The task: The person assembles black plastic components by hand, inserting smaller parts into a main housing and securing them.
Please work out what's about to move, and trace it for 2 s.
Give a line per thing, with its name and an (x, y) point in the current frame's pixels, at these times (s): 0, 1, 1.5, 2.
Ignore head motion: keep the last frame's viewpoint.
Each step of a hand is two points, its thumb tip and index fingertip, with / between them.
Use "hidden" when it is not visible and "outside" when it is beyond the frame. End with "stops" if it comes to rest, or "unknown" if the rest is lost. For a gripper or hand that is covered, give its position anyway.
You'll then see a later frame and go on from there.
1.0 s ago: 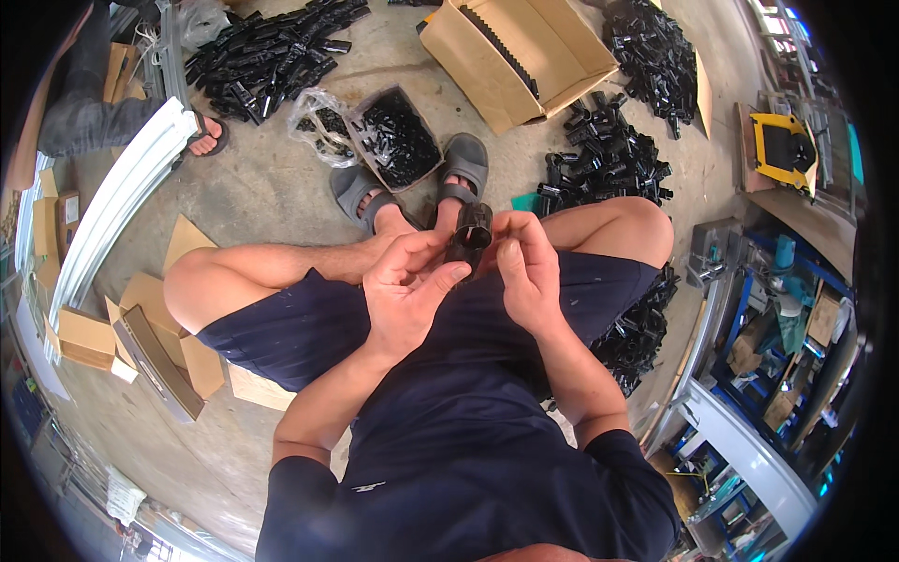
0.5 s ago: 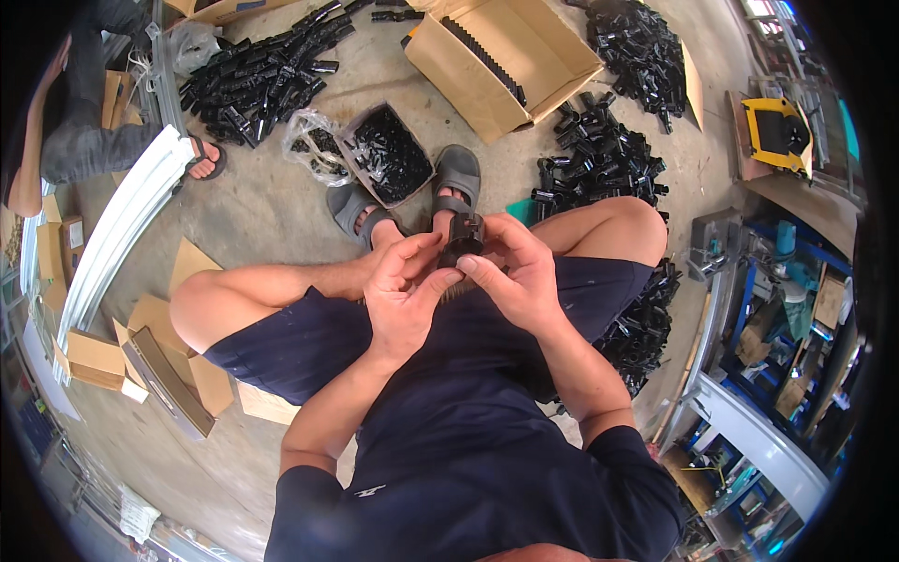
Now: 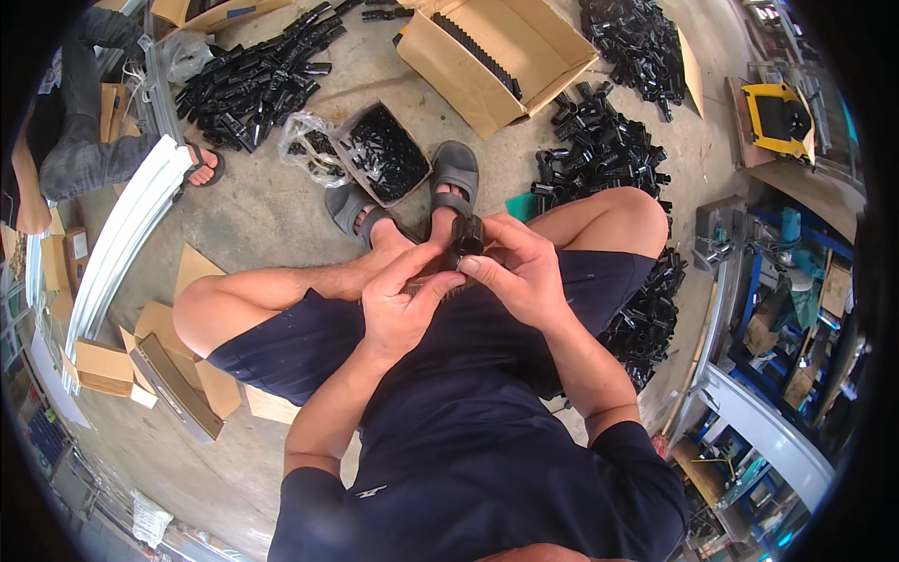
black plastic housing: (468, 240) (457, 230) (673, 120) hidden
left hand: (455, 277)/(447, 243) (456, 271)/(443, 232) (443, 256)/(435, 219) (465, 290)/(462, 249)
right hand: (465, 264)/(464, 223) (466, 246)/(471, 224) (668, 116)/(663, 107) (676, 121)/(670, 126)

